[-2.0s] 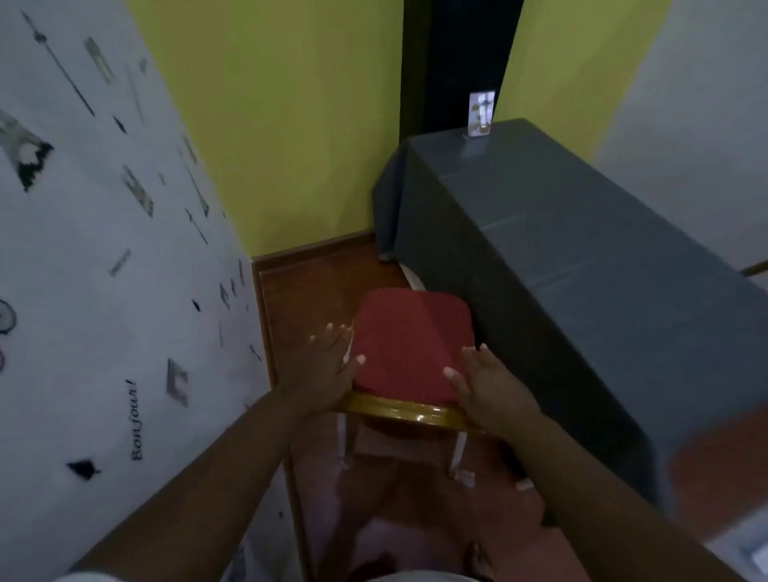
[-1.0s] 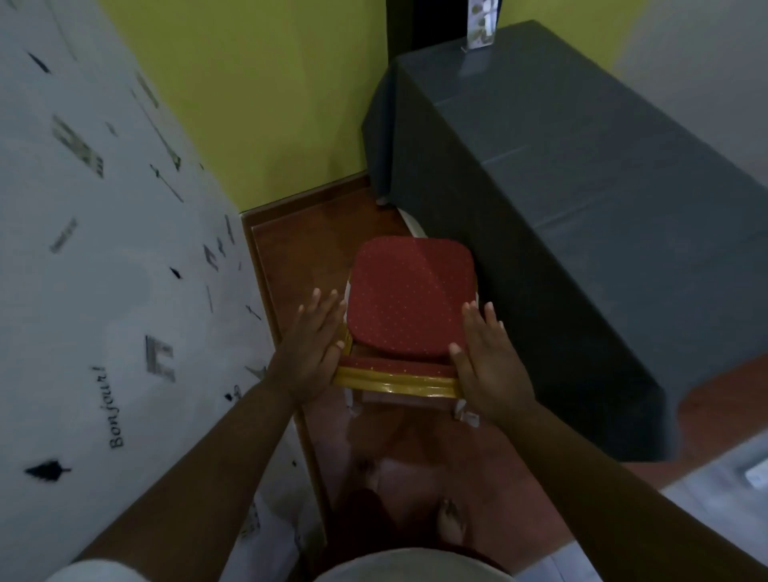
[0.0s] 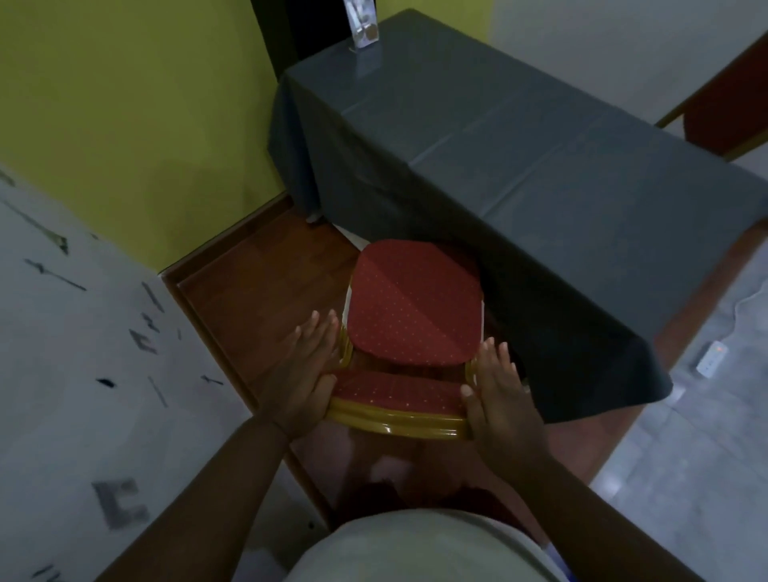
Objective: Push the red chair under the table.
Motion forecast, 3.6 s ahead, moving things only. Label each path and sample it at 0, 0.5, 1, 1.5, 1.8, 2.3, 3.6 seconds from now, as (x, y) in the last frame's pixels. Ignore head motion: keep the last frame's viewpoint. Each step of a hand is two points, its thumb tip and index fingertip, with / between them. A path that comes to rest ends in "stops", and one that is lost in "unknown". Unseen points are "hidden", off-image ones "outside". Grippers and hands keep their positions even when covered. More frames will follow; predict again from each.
red chair with gold frame: (412, 340) (415, 326) (401, 313) (410, 301) (413, 294) (414, 278) (425, 267)
left hand: (329, 372)/(336, 316) (332, 365)/(341, 308) (332, 341)/(351, 291) (348, 299)/(373, 259) (356, 285)/(384, 246) (364, 254)/(392, 220) (381, 232)/(404, 201)
right hand: (466, 382)/(480, 338) (461, 378)/(478, 337) (453, 373)/(480, 341) (450, 358)/(483, 334) (456, 346)/(492, 329) (458, 319)/(491, 306) (462, 288)/(497, 279)

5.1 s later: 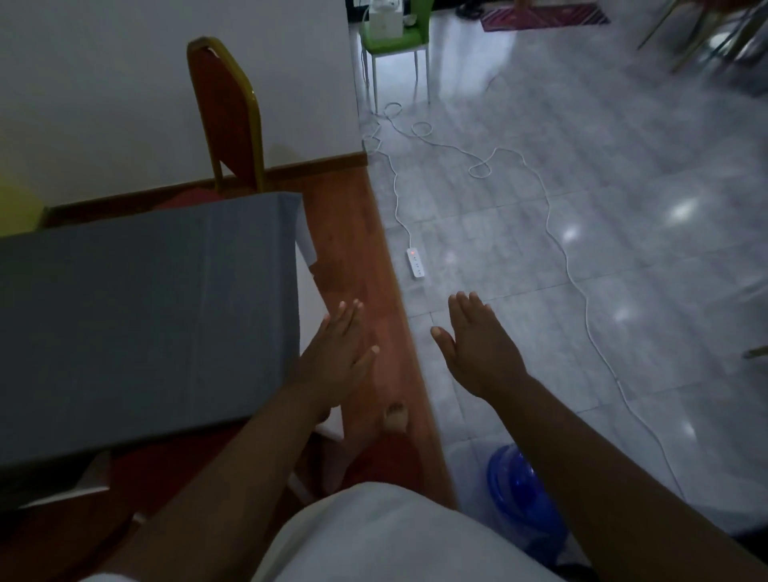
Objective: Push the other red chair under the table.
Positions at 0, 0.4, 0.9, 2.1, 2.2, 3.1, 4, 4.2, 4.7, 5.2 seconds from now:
red chair with gold frame: (223, 150) (223, 150) (223, 150) (223, 150) (223, 150) (190, 142) (193, 143) (192, 141) (182, 139) (176, 143)
left hand: (373, 345)/(360, 304) (359, 245)/(345, 222) (311, 168)/(295, 152) (212, 56)/(194, 58) (203, 53)/(186, 57) (190, 63)/(173, 87) (214, 73)/(193, 87) (213, 69)/(192, 83) (197, 61)/(183, 70) (183, 56)/(177, 71)
right hand: (437, 327)/(455, 296) (428, 226)/(442, 209) (357, 141)/(368, 130) (260, 34)/(262, 36) (245, 25)/(245, 25) (173, 46)/(160, 63) (178, 52)/(162, 64) (179, 51)/(163, 62) (157, 50)/(141, 61) (136, 52)/(125, 67)

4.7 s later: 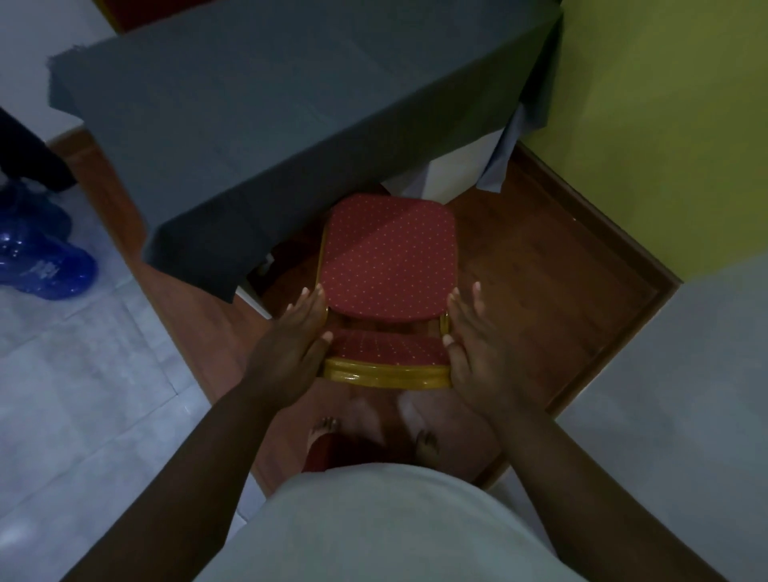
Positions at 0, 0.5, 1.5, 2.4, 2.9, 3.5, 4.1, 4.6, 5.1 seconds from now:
red chair with gold frame: (389, 294) (391, 285) (409, 270) (412, 272) (411, 276) (390, 244) (376, 228) (371, 224) (364, 215)
left hand: (326, 330)/(323, 285) (359, 324)/(343, 287) (447, 302)/(412, 276) (474, 315)/(426, 293) (468, 321)/(424, 299) (425, 258)/(386, 235) (397, 224)/(355, 205) (382, 214)/(344, 195) (373, 201)/(333, 183)
right hand: (449, 332)/(453, 293) (473, 299)/(466, 267) (531, 238)/(504, 214) (552, 251)/(524, 220) (544, 255)/(521, 222) (499, 196)/(480, 172) (472, 162)/(455, 141) (460, 153)/(445, 135) (450, 140)/(435, 122)

